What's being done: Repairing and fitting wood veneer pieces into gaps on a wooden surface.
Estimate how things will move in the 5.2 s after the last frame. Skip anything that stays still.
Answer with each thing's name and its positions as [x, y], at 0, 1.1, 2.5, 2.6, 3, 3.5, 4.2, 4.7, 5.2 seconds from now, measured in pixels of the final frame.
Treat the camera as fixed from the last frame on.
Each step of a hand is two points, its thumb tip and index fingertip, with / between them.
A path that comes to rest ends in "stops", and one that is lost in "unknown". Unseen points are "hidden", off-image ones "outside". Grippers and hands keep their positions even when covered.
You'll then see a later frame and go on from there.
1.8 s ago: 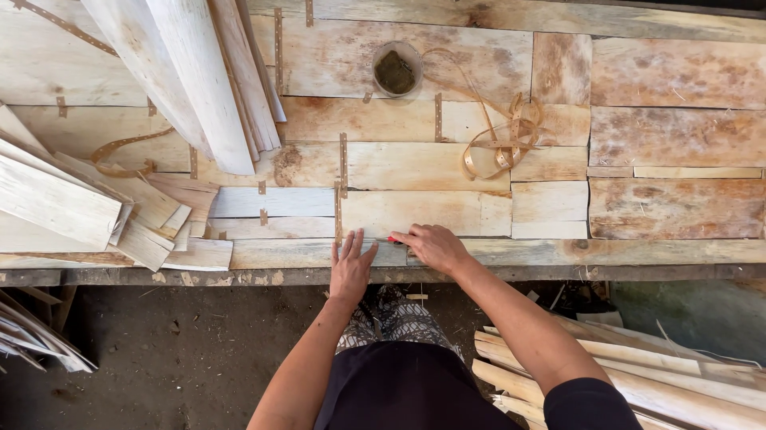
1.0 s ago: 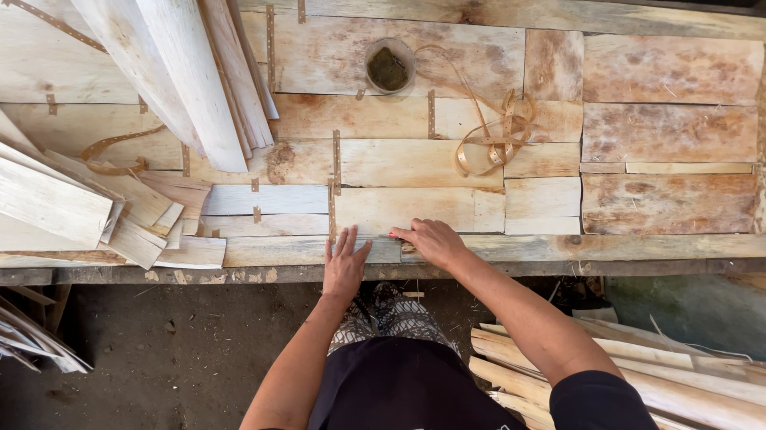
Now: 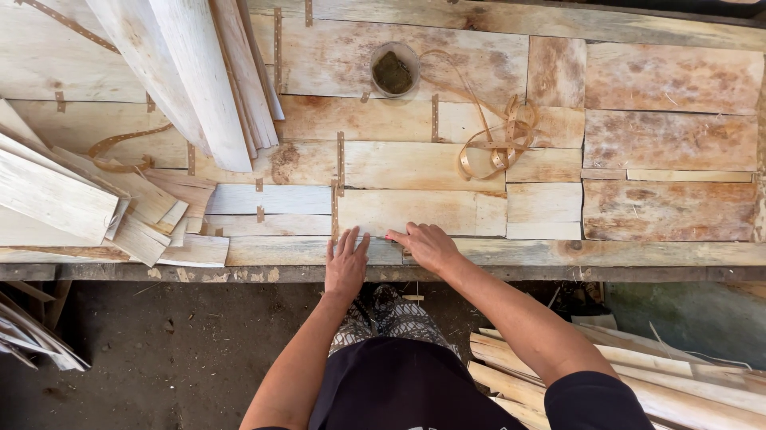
red utility knife: [394, 240] [426, 238] [423, 203] [423, 204] [421, 212] [423, 211] [407, 242] [395, 244] [392, 243]
left hand: [363, 257]/[366, 233] [365, 257]/[367, 233] [379, 252]/[376, 215] [379, 252]/[378, 215] [382, 250]/[380, 215] [379, 241]/[378, 212] [389, 255]/[370, 208] [387, 254]/[368, 206] [385, 255]/[375, 210]
right hand: [412, 240]/[387, 232] [444, 235]/[422, 231] [430, 213]/[425, 199] [429, 216]/[425, 200] [427, 220]/[425, 203] [430, 219]/[426, 204] [420, 247]/[407, 234] [414, 253]/[395, 238] [418, 252]/[391, 237]

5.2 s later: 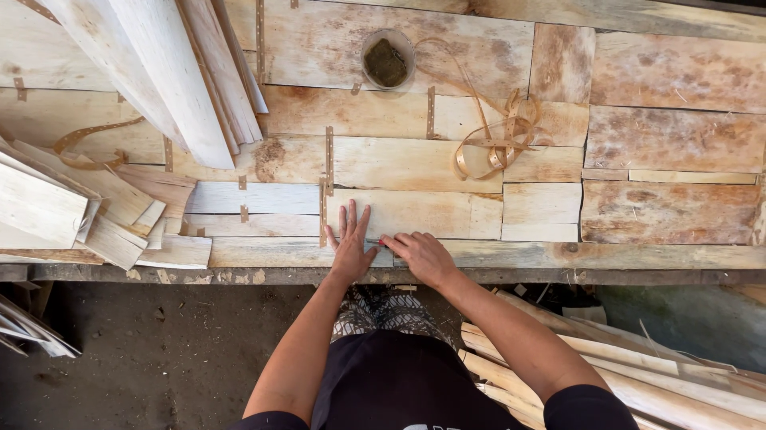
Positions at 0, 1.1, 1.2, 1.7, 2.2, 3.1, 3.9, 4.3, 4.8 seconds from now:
red utility knife: [383, 241] [382, 242] [383, 242] [385, 240] [390, 240] [406, 240] [389, 238] stops
right hand: [411, 251]/[383, 235] [403, 252]/[381, 236] [404, 251]/[381, 235] [403, 252]/[385, 233] [404, 250]/[390, 234] [422, 249]/[407, 233] [415, 246]/[389, 236] [411, 247]/[383, 235] [412, 246]/[390, 232]

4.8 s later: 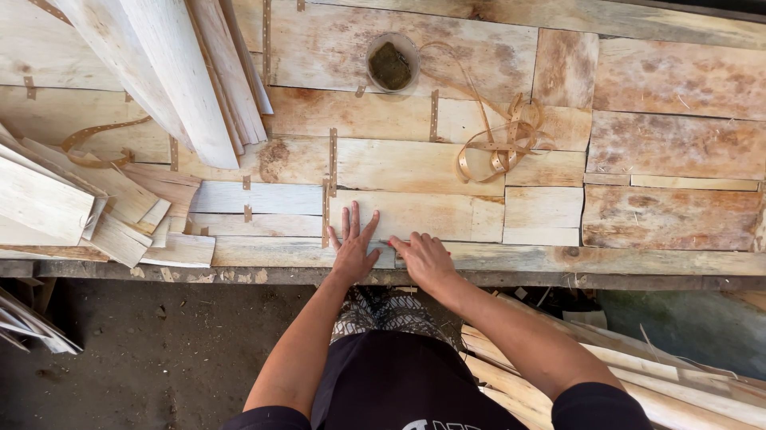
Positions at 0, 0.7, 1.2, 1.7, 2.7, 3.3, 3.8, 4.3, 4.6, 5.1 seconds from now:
red utility knife: [393, 244] [425, 229] [407, 224] [406, 191] [414, 189] [406, 247] [447, 232] [524, 209] [538, 202] [539, 218]
long tangled brown paper tape: [503, 139] [503, 139] [503, 139] [503, 139] [503, 139] [503, 139] [503, 139] [503, 139] [509, 160] [519, 142]
left hand: [378, 254]/[378, 213] [379, 240]/[373, 209] [378, 246]/[368, 207] [377, 246]/[372, 197] [370, 239]/[371, 196] [364, 266]/[368, 197] [376, 241]/[365, 203] [432, 190]/[428, 181] [448, 183]/[440, 183] [457, 188]/[459, 185]
right hand: [413, 250]/[391, 237] [424, 244]/[430, 240] [422, 226]/[415, 205] [415, 195]/[412, 171] [418, 199]/[419, 174] [397, 254]/[408, 254] [438, 235]/[445, 234] [518, 211]/[536, 202] [533, 193]/[553, 182] [492, 168]/[500, 154]

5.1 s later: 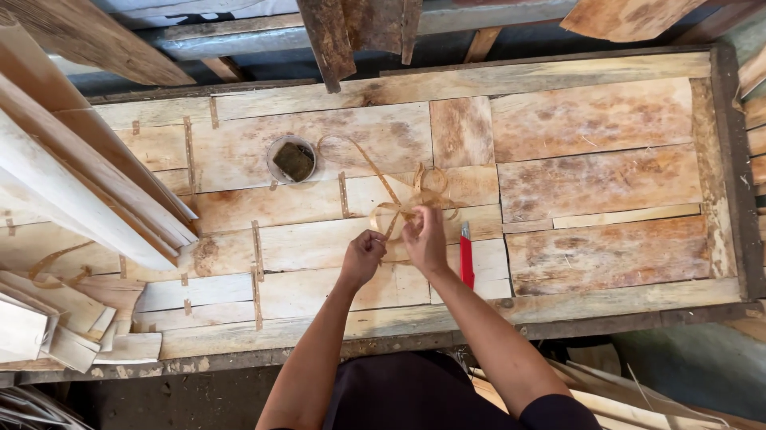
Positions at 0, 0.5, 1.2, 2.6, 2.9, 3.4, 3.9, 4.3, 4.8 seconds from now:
long tangled brown paper tape: [410, 201] [416, 204] [420, 209] [411, 207] [403, 202] [409, 206] [423, 209] [427, 211] [431, 213]
left hand: [381, 244]/[385, 240] [384, 246]/[376, 236] [373, 229]/[371, 230] [302, 198]/[317, 199] [302, 174]/[314, 185] [310, 190]/[311, 190] [307, 178]/[291, 165] [307, 179]/[291, 164] [309, 181]/[290, 172]
right hand: [405, 223]/[411, 208] [394, 235]/[395, 233] [381, 224]/[385, 225] [329, 172]/[333, 173] [309, 164]/[310, 158] [308, 157]/[309, 151] [306, 175]/[322, 158] [308, 175]/[329, 164] [312, 175]/[332, 175]

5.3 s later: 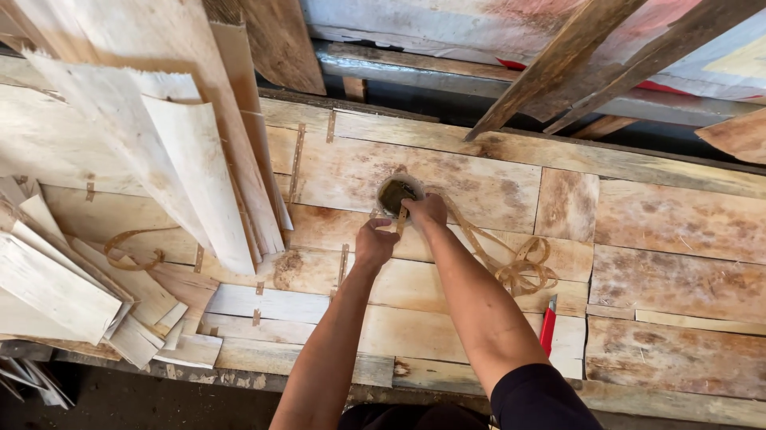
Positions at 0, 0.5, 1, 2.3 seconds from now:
short strip of brown paper tape: [401, 221] [400, 239] [423, 287] [410, 356]
left hand: [398, 237]/[388, 225] [394, 256]/[395, 244] [406, 307]/[409, 295] [402, 369]/[404, 361]
right hand: [402, 200]/[419, 204] [428, 221]/[427, 216] [433, 271]/[436, 268] [420, 376]/[420, 378]

